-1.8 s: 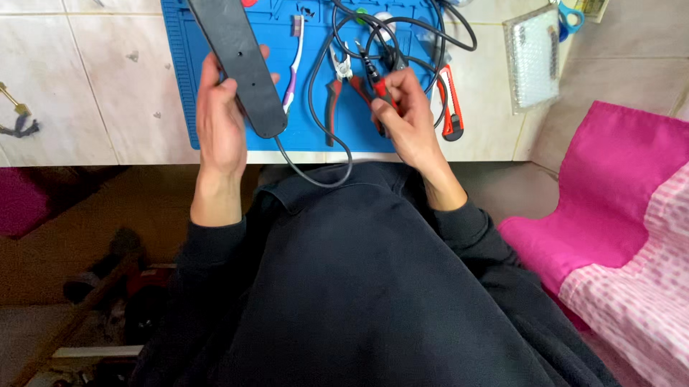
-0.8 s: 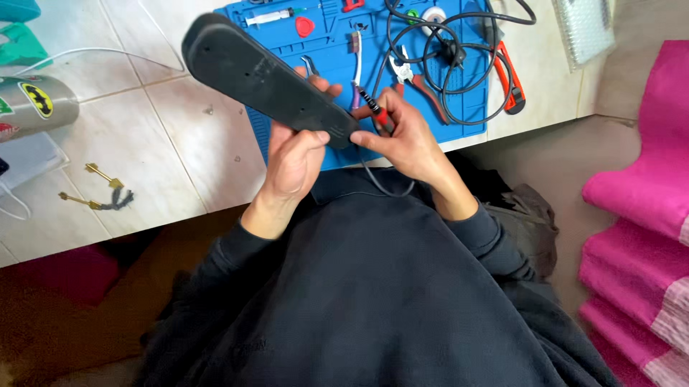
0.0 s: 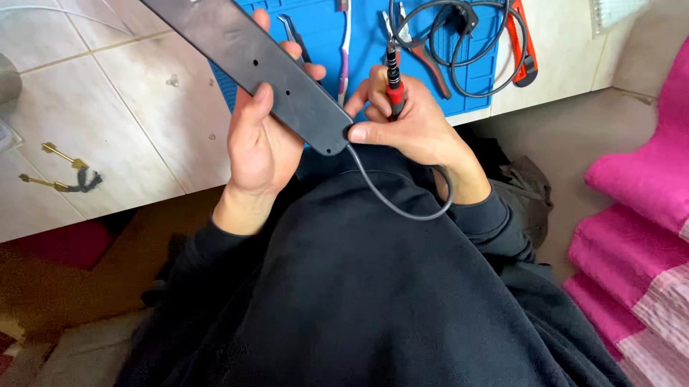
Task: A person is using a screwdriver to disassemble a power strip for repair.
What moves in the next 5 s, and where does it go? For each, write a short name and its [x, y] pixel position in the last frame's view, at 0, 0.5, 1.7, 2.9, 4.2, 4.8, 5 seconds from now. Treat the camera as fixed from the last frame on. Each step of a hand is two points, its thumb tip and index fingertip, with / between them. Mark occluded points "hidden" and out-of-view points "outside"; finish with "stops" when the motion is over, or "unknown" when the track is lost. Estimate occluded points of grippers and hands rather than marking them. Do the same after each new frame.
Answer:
black power strip: [242, 52] [220, 54] [221, 69] [245, 55] [249, 43] [261, 57] [253, 54]
red and black screwdriver: [395, 91] [395, 93] [387, 87] [371, 108] [400, 71] [378, 71] [376, 73]
left hand: [262, 83]/[260, 21] [210, 96]/[262, 26] [218, 114]/[270, 55] [205, 45]/[248, 28] [203, 59]/outside [317, 65]/[292, 57] [307, 61]/[285, 55]
right hand: [351, 131]/[395, 116] [350, 129]/[397, 116] [344, 115]/[380, 104] [330, 151]/[345, 122] [369, 96]/[366, 73] [365, 86]/[349, 84] [354, 97]/[343, 85]

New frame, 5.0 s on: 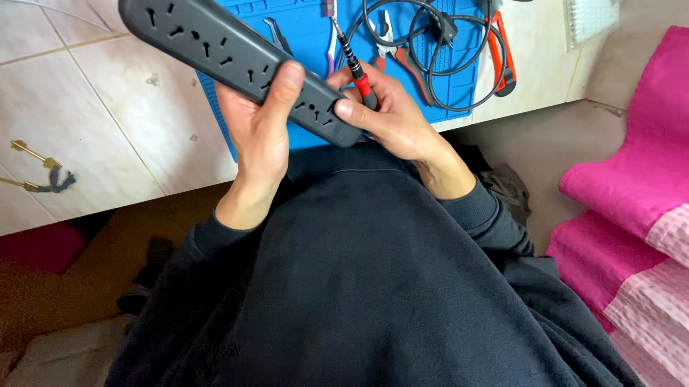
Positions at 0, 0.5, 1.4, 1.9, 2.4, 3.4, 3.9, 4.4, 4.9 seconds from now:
black power strip: [239, 61] [260, 67] [280, 72] [242, 67] [235, 57] [239, 53] stops
red and black screwdriver: [362, 83] [376, 76] [395, 74] [355, 122] [399, 75] [390, 108] [372, 135] [357, 144] [349, 149]
left hand: [293, 70]/[271, 63] [223, 72]/[261, 29] [197, 67]/[255, 46] [259, 80]/[289, 55] [224, 75]/[273, 15] [206, 69]/[280, 26] [195, 59]/[273, 45] [196, 60]/[272, 49] [201, 61]/[276, 47]
right hand: [339, 106]/[329, 94] [351, 96]/[337, 78] [365, 94]/[352, 72] [312, 136]/[318, 97] [389, 88]/[391, 56] [421, 109]/[438, 97] [395, 121]/[413, 111] [359, 141]/[376, 135] [342, 152]/[359, 142]

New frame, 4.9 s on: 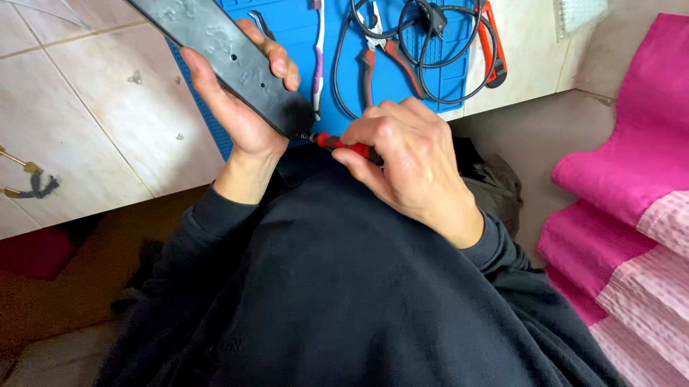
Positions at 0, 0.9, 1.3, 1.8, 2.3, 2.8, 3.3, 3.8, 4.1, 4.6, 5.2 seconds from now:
black power strip: [223, 46] [234, 27] [250, 4] [252, 2] [256, 3] [251, 37] [258, 43] [270, 52] [267, 47] [272, 45] [273, 49]
red and black screwdriver: [342, 145] [348, 126] [360, 105] [359, 106] [366, 108] [377, 104] [394, 90] [396, 88] [395, 93] stops
left hand: [187, 58]/[265, 43] [218, 51]/[279, 4] [232, 26]/outside [234, 23]/[294, 9] [239, 25]/[297, 12] [243, 65]/[278, 21] [260, 72]/[272, 30] [268, 70]/[277, 37] [273, 65]/[267, 37] [279, 66]/[261, 32] [283, 66]/[270, 35]
right hand: [335, 148]/[352, 139] [342, 129]/[360, 119] [356, 113]/[372, 108] [352, 126]/[368, 110] [361, 120]/[383, 105] [380, 90]/[400, 90] [387, 96]/[407, 72] [391, 101]/[406, 71] [398, 96]/[398, 84] [401, 104]/[415, 77] [403, 101]/[405, 86]

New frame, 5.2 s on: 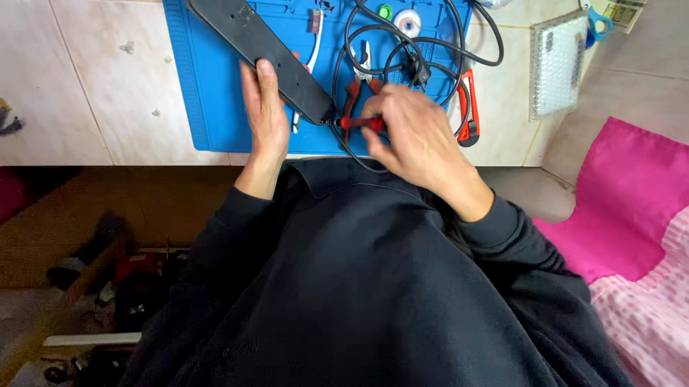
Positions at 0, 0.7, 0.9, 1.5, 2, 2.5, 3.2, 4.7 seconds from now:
left hand: [264, 68]/[261, 39] [259, 68]/[265, 44] [259, 68]/[264, 45] [256, 66]/[263, 45] [252, 68]/[261, 44] [253, 69]/[260, 46] [263, 70]/[260, 44] [275, 53]/[250, 32]
right hand: [366, 128]/[370, 114] [360, 136]/[380, 103] [377, 130]/[378, 105] [368, 123]/[387, 109] [373, 119]/[388, 112] [374, 116]/[388, 111] [361, 120]/[370, 115] [347, 123]/[366, 111]

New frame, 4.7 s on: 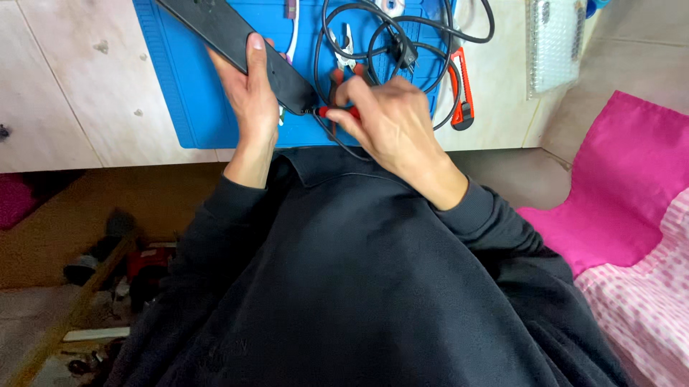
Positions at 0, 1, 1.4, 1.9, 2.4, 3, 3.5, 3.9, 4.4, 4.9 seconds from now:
black power strip: [234, 39] [236, 40] [237, 39] [236, 40] [239, 41] [238, 41] [242, 46] stops
left hand: [252, 42]/[224, 21] [256, 44]/[233, 24] [254, 42]/[225, 20] [254, 44]/[231, 22] [255, 44]/[238, 29] [253, 44]/[230, 25] [254, 45]/[234, 27] [255, 44]/[233, 24] [256, 44]/[238, 29] [256, 45]/[239, 29]
right hand: [327, 114]/[347, 101] [322, 140]/[344, 98] [337, 110]/[343, 111] [348, 117]/[357, 105] [340, 121]/[337, 121] [335, 111]/[336, 112] [323, 127]/[355, 108] [324, 123]/[342, 122] [335, 118]/[331, 113] [332, 140]/[349, 110]

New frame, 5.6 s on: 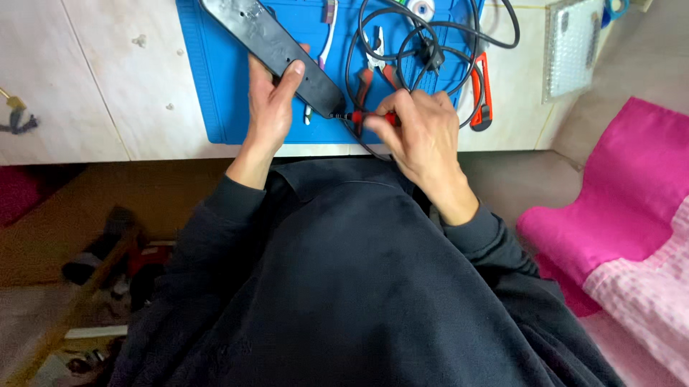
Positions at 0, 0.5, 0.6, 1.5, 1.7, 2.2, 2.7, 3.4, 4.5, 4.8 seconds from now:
black power strip: [271, 45] [272, 40] [274, 37] [272, 46] [271, 49] [270, 46] [271, 49] [246, 18] [228, 15] [229, 13]
red and black screwdriver: [374, 118] [360, 127] [363, 126] [363, 134] [369, 134] [369, 139] [365, 137] [366, 119] [375, 114] [388, 117]
left hand: [299, 65]/[280, 36] [300, 63]/[275, 28] [301, 61]/[276, 26] [298, 67]/[278, 29] [298, 72]/[273, 29] [295, 68]/[278, 32] [294, 67]/[277, 32] [276, 42]/[257, 3] [263, 35]/[247, 2] [264, 33]/[246, 0]
right hand: [367, 122]/[386, 113] [363, 122]/[373, 131] [367, 130]/[372, 123] [360, 137]/[373, 133] [365, 134]/[382, 134] [368, 139]/[375, 137] [367, 141]/[370, 132] [369, 119]/[379, 123] [384, 124]/[397, 116] [402, 133]/[416, 133]

